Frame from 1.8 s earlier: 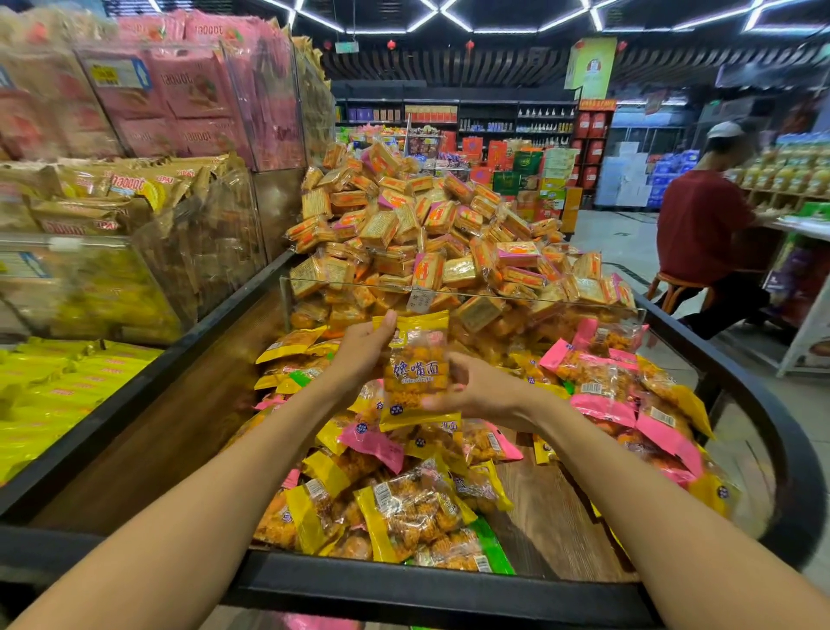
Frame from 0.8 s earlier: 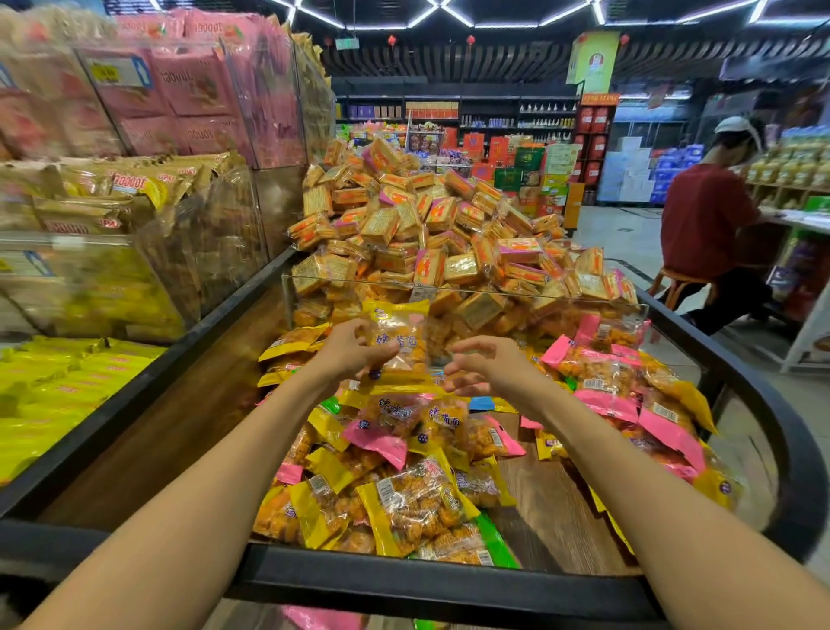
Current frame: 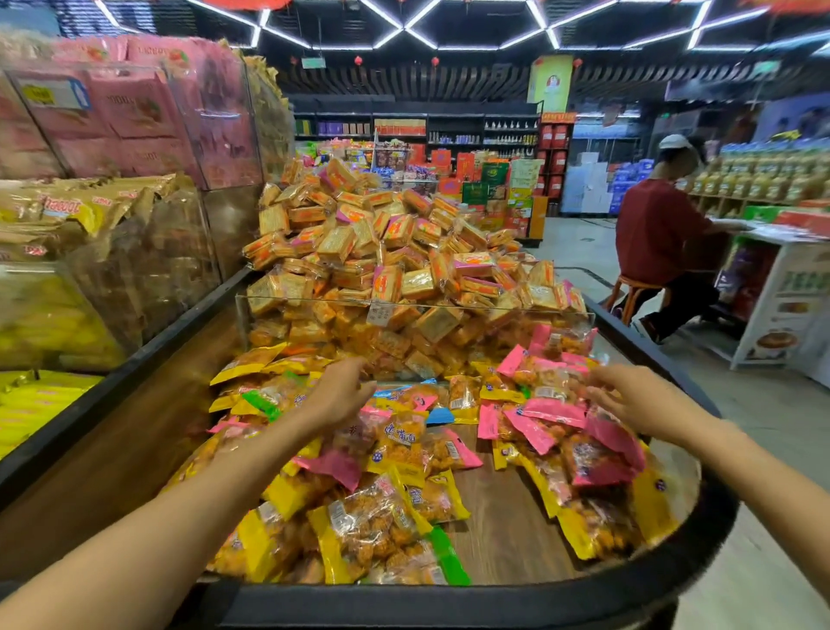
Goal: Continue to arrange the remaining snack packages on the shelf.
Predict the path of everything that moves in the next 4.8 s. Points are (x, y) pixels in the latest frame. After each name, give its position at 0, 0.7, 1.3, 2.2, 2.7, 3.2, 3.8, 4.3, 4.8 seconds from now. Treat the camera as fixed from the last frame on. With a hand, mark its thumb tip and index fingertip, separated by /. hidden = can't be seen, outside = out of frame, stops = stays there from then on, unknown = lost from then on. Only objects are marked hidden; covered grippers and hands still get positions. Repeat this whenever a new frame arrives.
yellow-edged snack packet: (320, 400) (302, 427) stops
pink-edged snack packet: (556, 392) (566, 390) (496, 371) (387, 393) (379, 388) (381, 398) (366, 376) (381, 361) (355, 376)
left hand: (375, 380)/(366, 375) (565, 386)/(544, 403) (512, 380)/(490, 375) (391, 410)/(373, 401) (371, 345)/(385, 367) (367, 344)/(381, 360) (343, 330)/(360, 344) (374, 403)/(359, 361) (341, 324)/(366, 359)
right hand: (584, 391)/(587, 395) (583, 396)/(597, 403) (589, 394)/(601, 403) (421, 347)/(412, 367) (405, 348)/(403, 364) (399, 345)/(393, 362) (368, 424)/(381, 379) (381, 387)/(396, 376) (352, 420)/(360, 370)

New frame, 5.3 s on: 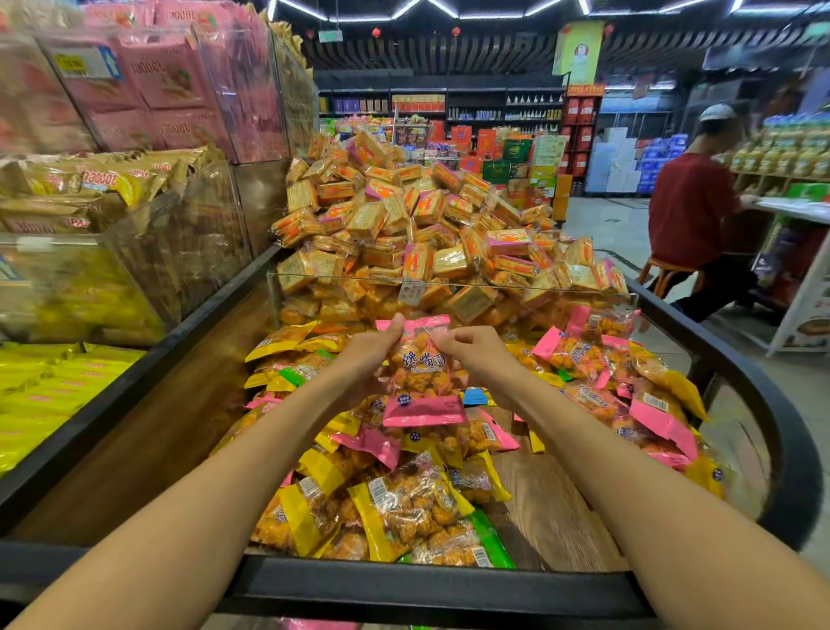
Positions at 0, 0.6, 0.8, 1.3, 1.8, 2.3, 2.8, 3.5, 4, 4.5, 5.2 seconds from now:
pink-edged snack packet: (421, 370) (408, 354) (400, 350) (415, 331) (362, 372) (374, 391) hidden hidden (360, 528) stops
pink-edged snack packet: (595, 403) (595, 403) (595, 403) (595, 403) (595, 403) (595, 403) (595, 403) (600, 404) (473, 350) (426, 369) (434, 376)
left hand: (409, 314)/(421, 348) (382, 311)/(393, 328) (377, 310)/(387, 327) (412, 332)/(407, 327) (362, 368)/(357, 375) (363, 384)/(346, 395) (511, 363)/(496, 367) (593, 405)/(579, 394) (465, 354)/(452, 354) (422, 387)/(410, 366) (427, 330)/(432, 349)
right hand: (430, 333)/(427, 358) (415, 339)/(413, 353) (411, 387)/(411, 366) (426, 334)/(424, 353) (467, 356)/(459, 348) (563, 343)/(555, 336) (645, 370)/(645, 378) (636, 382)/(639, 379) (634, 393)/(639, 393) (443, 316)/(439, 343) (443, 317)/(451, 350)

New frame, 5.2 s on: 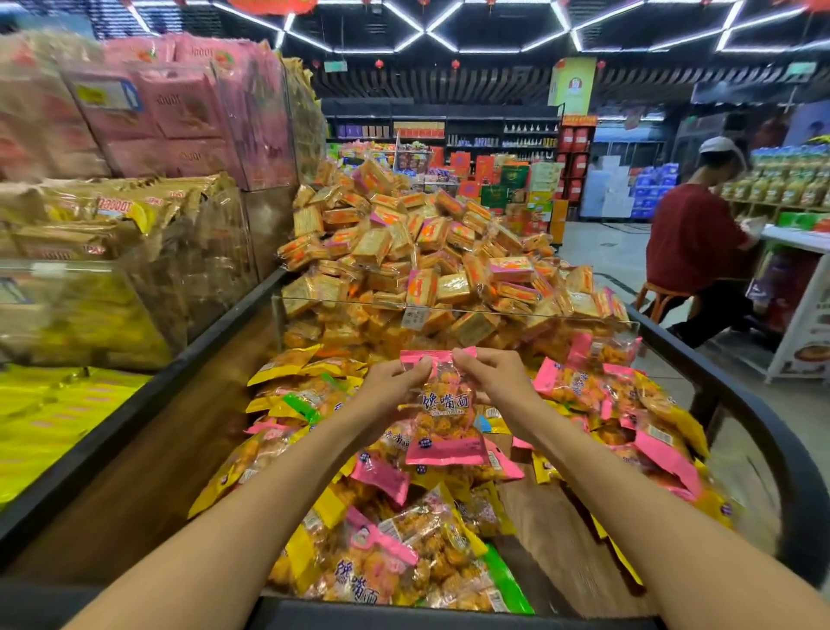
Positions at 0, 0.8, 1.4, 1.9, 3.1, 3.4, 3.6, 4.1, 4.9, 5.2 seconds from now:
pink-edged snack packet: (444, 407) (419, 385) (435, 369) (412, 372) (437, 384) (416, 371) (425, 377) (425, 372) (408, 453) (388, 457)
left hand: (434, 358)/(439, 378) (394, 332)/(403, 348) (422, 421)/(415, 390) (416, 334)/(419, 363) (415, 339)/(425, 365) (386, 331)/(401, 353) (405, 335)/(410, 358) (427, 383)/(400, 349) (384, 446)/(375, 436) (472, 403)/(459, 389)
right hand: (451, 346)/(457, 379) (429, 438)/(434, 396) (435, 422)/(445, 374) (400, 423)/(411, 353) (456, 344)/(449, 356) (434, 426)/(431, 398) (430, 408)/(438, 399) (441, 406)/(448, 378) (578, 407)/(576, 410) (657, 427)/(645, 428)

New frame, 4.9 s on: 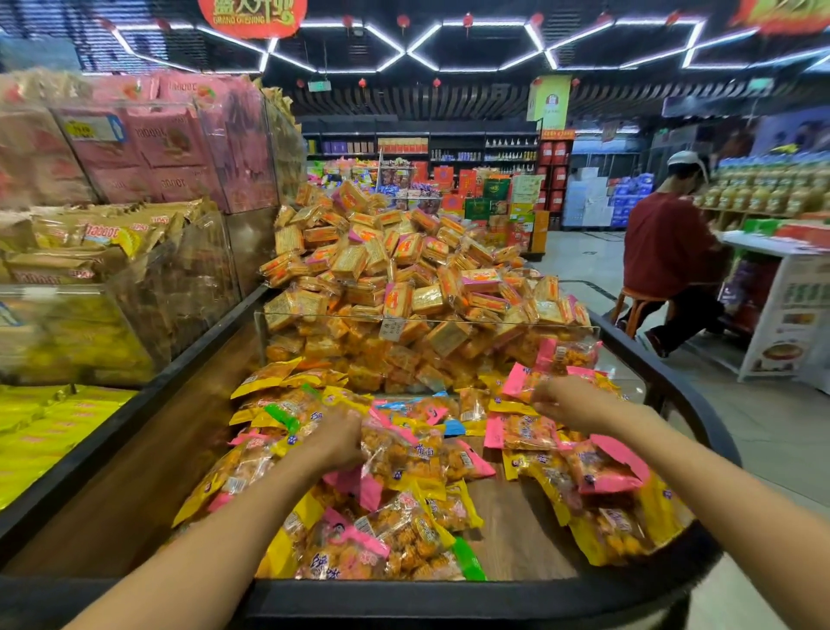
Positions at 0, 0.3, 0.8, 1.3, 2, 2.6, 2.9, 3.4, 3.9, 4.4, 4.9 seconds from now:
pink-edged snack packet: (381, 455) (362, 460) stops
pink-edged snack packet: (524, 433) (524, 433) (524, 433) (532, 422) (417, 416) (414, 411) (410, 409) (413, 405) (396, 384) (410, 360) (408, 372)
left hand: (359, 450)/(352, 441) (441, 406)/(430, 394) (521, 429)/(506, 425) (523, 427)/(521, 424) (412, 397)/(411, 385) (400, 358)/(407, 366) (391, 354)/(402, 372) (396, 360)/(404, 374) (370, 341)/(379, 357) (393, 412)/(385, 392) (402, 339)/(409, 359)
right hand: (536, 405)/(536, 409) (608, 422)/(599, 424) (605, 401)/(612, 417) (606, 406)/(617, 421) (419, 347)/(432, 339) (429, 355)/(424, 368) (428, 360)/(421, 365) (432, 357)/(424, 363) (405, 432)/(419, 384) (413, 401)/(415, 379) (403, 406)/(406, 352)

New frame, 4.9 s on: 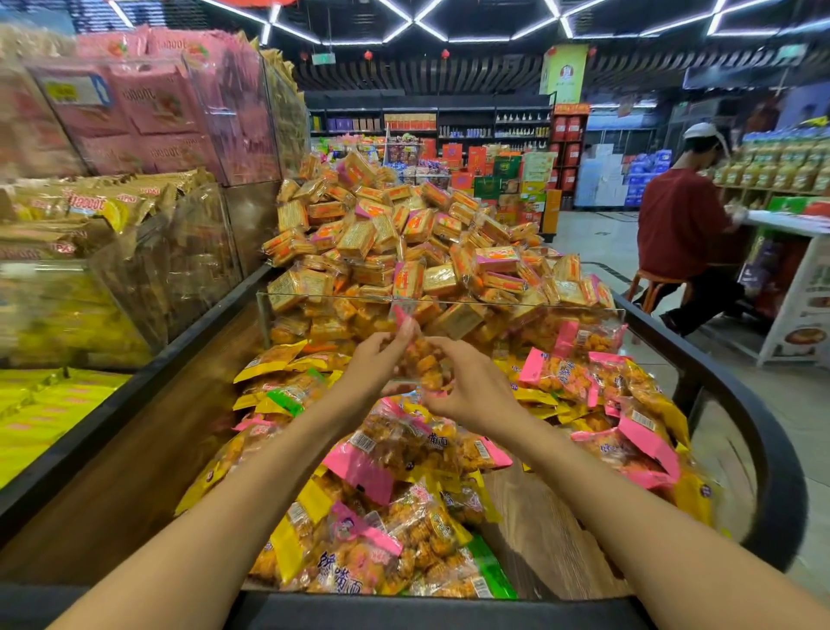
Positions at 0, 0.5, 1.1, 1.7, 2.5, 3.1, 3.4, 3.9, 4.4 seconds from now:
pink-edged snack packet: (420, 357) (436, 377) (430, 382) (416, 348) (355, 401) (329, 394) stops
left hand: (415, 322)/(422, 344) (429, 346)/(439, 365) (407, 325)/(421, 356) (419, 360)/(412, 356) (341, 384)/(316, 404) (424, 361)/(410, 365) (507, 364)/(492, 385) (519, 372)/(514, 376) (466, 327)/(463, 325)
right hand: (416, 395)/(418, 336) (449, 329)/(439, 330) (442, 333)/(432, 338) (432, 404)/(424, 364) (476, 362)/(469, 349) (594, 386)/(597, 391) (588, 381)/(598, 392) (586, 377)/(585, 378) (593, 388)/(602, 393)

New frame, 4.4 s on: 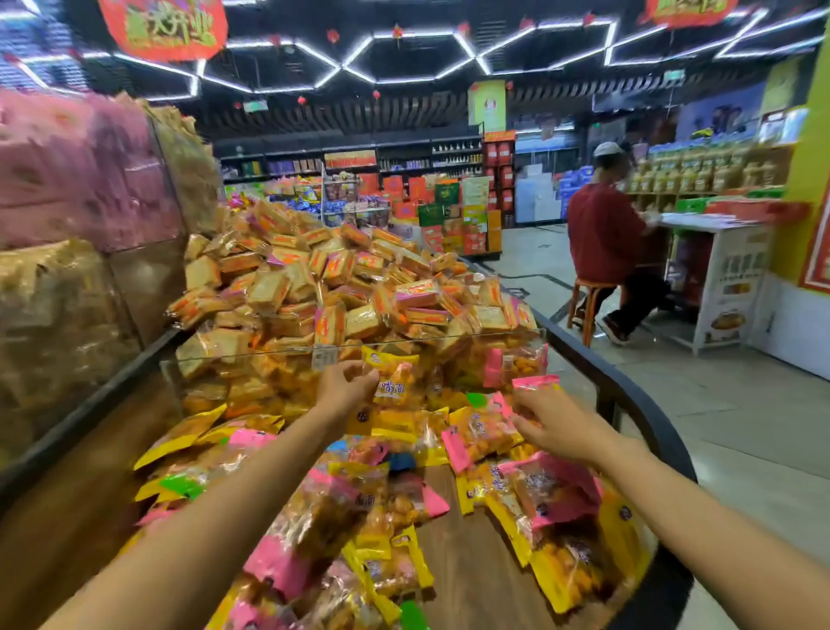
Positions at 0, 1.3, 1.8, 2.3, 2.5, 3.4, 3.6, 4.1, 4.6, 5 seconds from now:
yellow-edged snack packet: (392, 392) (312, 457) (311, 457) (286, 431) (305, 407) (292, 405) (267, 427) (292, 438) (300, 448) (293, 446)
left hand: (377, 373)/(375, 370) (288, 395)/(291, 431) (276, 389)/(292, 417) (262, 377)/(272, 399) (301, 451)/(287, 404) (272, 379)/(297, 401) (257, 374)/(289, 393) (283, 390)/(304, 408) (274, 383)/(289, 404) (261, 383)/(282, 410)
right hand: (510, 419)/(519, 423) (312, 386)/(302, 415) (317, 380)/(297, 412) (297, 491)/(301, 445) (310, 467)/(305, 434) (282, 453)/(298, 384) (253, 483)/(271, 400) (309, 383)/(308, 404) (307, 379)/(324, 411) (308, 384)/(325, 421)

